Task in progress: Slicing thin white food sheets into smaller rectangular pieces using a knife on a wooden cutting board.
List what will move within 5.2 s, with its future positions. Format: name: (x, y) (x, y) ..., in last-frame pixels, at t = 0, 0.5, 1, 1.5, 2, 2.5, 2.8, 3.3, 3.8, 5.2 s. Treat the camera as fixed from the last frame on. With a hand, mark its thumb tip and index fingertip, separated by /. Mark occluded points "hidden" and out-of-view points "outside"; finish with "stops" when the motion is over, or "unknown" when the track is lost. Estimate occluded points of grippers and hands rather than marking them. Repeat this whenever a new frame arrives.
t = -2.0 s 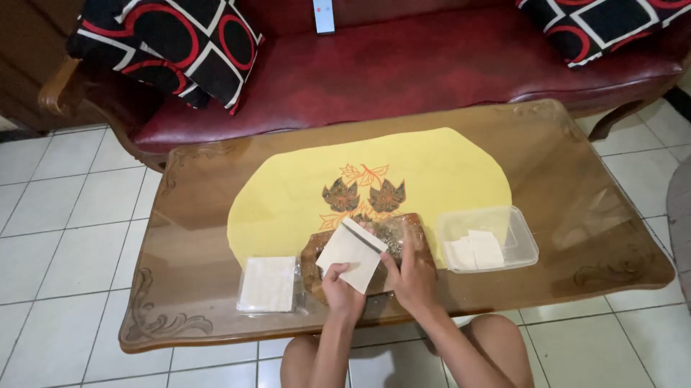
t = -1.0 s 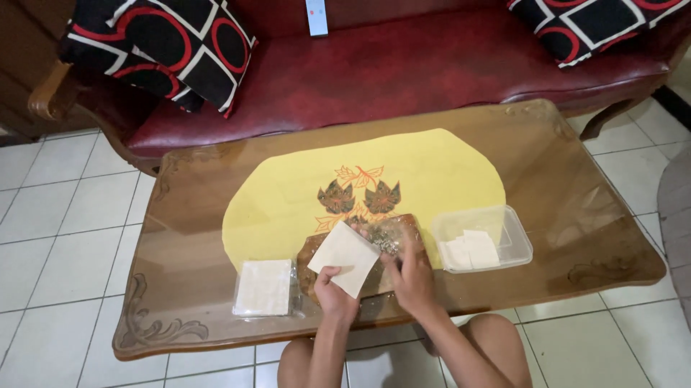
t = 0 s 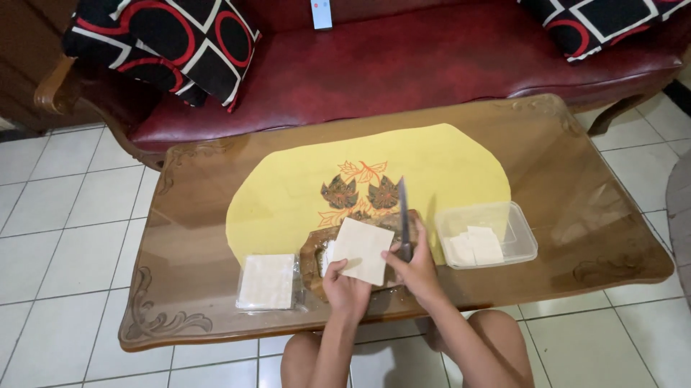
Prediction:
square white dough sheet: (362, 251) (372, 260) (342, 251) stops
black-handled kitchen knife: (405, 228) (419, 221) (364, 263) (373, 250) (370, 257) (369, 261) (373, 257) (382, 244) (382, 236) (377, 253)
left hand: (346, 256)/(353, 236) (367, 260)/(376, 252) (339, 240)/(342, 221) (333, 246)/(338, 227) (335, 240)/(340, 220) (336, 240)/(343, 222) (337, 240)/(345, 222) (335, 254)/(341, 238) (341, 251)/(347, 235) (344, 262)/(350, 223)
right hand: (383, 254)/(415, 215) (394, 245)/(418, 215) (371, 270)/(379, 234) (382, 256)/(392, 225) (373, 258)/(386, 223) (369, 261)/(381, 224) (375, 262)/(384, 230) (386, 247)/(400, 213) (372, 264)/(391, 228) (379, 259)/(400, 225)

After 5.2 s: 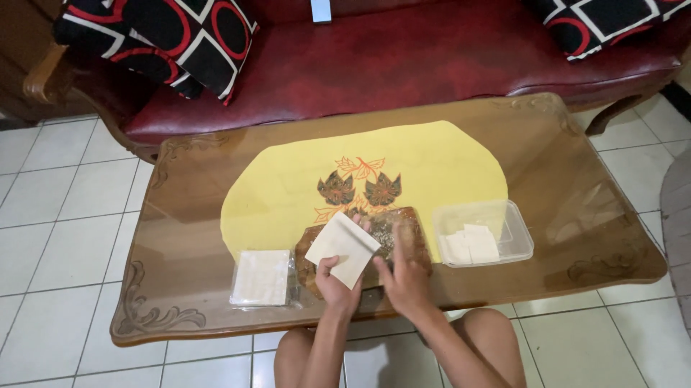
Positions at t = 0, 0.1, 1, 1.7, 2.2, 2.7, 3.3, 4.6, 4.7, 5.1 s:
square white dough sheet: (342, 248) (343, 247) (346, 248) (345, 249) (340, 250) (309, 256) stops
black-handled kitchen knife: (374, 250) (363, 262) (369, 257) (379, 247) (378, 247) (412, 245) (407, 274) (372, 275) (387, 269) (387, 269)
left hand: (340, 259)/(348, 219) (341, 258)/(345, 224) (340, 242)/(349, 221) (339, 258)/(345, 241) (336, 259)/(338, 239) (297, 255)/(305, 229) (299, 251)/(305, 230) (304, 254)/(309, 233) (302, 254)/(304, 239) (298, 257)/(302, 238)
right hand: (376, 256)/(398, 222) (366, 266)/(383, 229) (373, 242)/(395, 206) (379, 252)/(391, 221) (379, 251)/(389, 224) (407, 266)/(414, 258) (408, 294)/(408, 272) (377, 296)/(373, 273) (389, 292)/(383, 268) (386, 284)/(382, 261)

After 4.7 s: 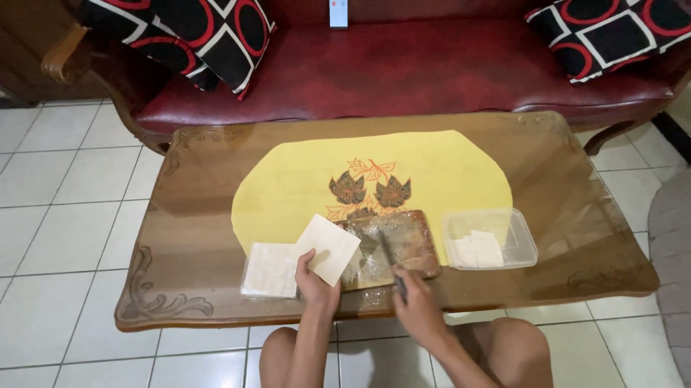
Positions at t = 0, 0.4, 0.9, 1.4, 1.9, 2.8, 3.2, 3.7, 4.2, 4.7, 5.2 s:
square white dough sheet: (327, 249) (324, 249) (322, 249) (324, 249) (323, 250) (326, 248) (323, 248) (319, 250) (321, 248) (322, 247) (308, 247)
black-handled kitchen knife: (395, 271) (395, 270) (409, 258) (383, 269) (391, 260) (386, 295) (400, 294) (362, 290) (368, 298) (367, 290) (374, 280)
left hand: (315, 250)/(315, 236) (310, 253)/(313, 235) (308, 252)/(315, 230) (310, 252)/(316, 231) (312, 253)/(312, 237) (312, 251)/(317, 231) (309, 250)/(311, 235) (306, 252)/(312, 226) (308, 252)/(314, 227) (308, 250)/(316, 225) (294, 250)/(298, 228)
right hand: (396, 293)/(391, 269) (393, 285)/(390, 262) (406, 274)/(406, 252) (383, 285)/(380, 261) (393, 278)/(387, 254) (385, 309)/(385, 282) (393, 313)/(398, 293) (355, 305)/(361, 282) (366, 318)/(368, 300) (364, 308)/(368, 293) (368, 294)/(370, 277)

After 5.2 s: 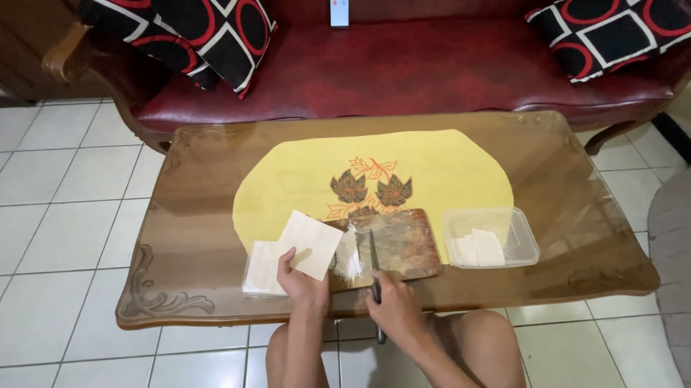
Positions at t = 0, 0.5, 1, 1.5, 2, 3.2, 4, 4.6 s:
black-handled kitchen knife: (376, 278) (364, 279) (373, 278) (379, 285) (387, 270) (385, 283) (361, 295) (362, 289)
right hand: (369, 292)/(371, 275) (362, 290)/(360, 272) (372, 288)/(369, 270) (377, 296)/(372, 278) (385, 282)/(384, 264) (386, 297)/(383, 277) (355, 311)/(359, 307) (358, 299)/(362, 298)

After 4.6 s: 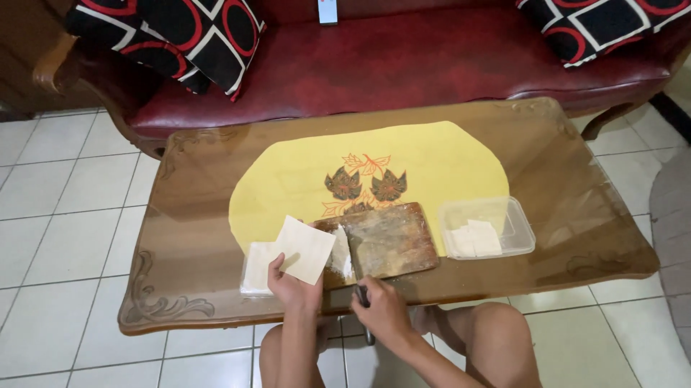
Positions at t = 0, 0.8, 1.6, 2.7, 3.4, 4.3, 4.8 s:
square white dough sheet: (302, 250) (304, 249) (303, 248) (390, 250) (392, 240) stops
black-handled kitchen knife: (360, 285) (358, 281) (361, 280) (425, 222) (422, 228) (416, 227) (416, 228)
left hand: (285, 254)/(292, 225) (286, 253)/(294, 226) (284, 252)/(290, 226) (377, 242)/(379, 238) (393, 273)/(395, 242) stops
right hand: (356, 295)/(360, 294) (354, 291)/(358, 287) (359, 290)/(359, 284) (408, 245)/(433, 220) (424, 248)/(437, 221) (418, 248)/(432, 218) (418, 247)/(431, 220)

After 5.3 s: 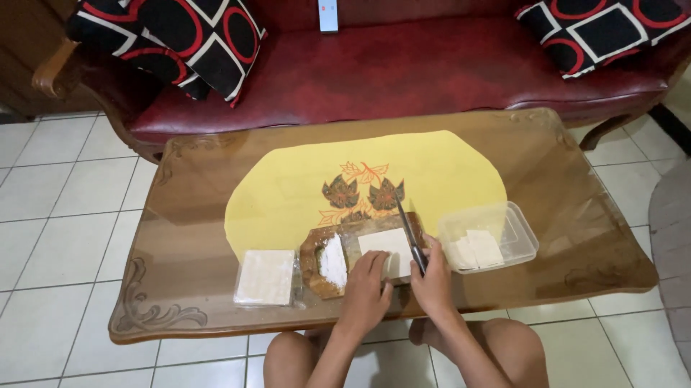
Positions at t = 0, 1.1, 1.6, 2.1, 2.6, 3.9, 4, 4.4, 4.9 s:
black-handled kitchen knife: (411, 239) (390, 266) (388, 265) (389, 263) stops
right hand: (414, 261)/(423, 236) (398, 299)/(392, 262) (396, 297)/(390, 261) (397, 298)/(392, 261) (400, 296)/(392, 260) (393, 297)/(390, 256) stops

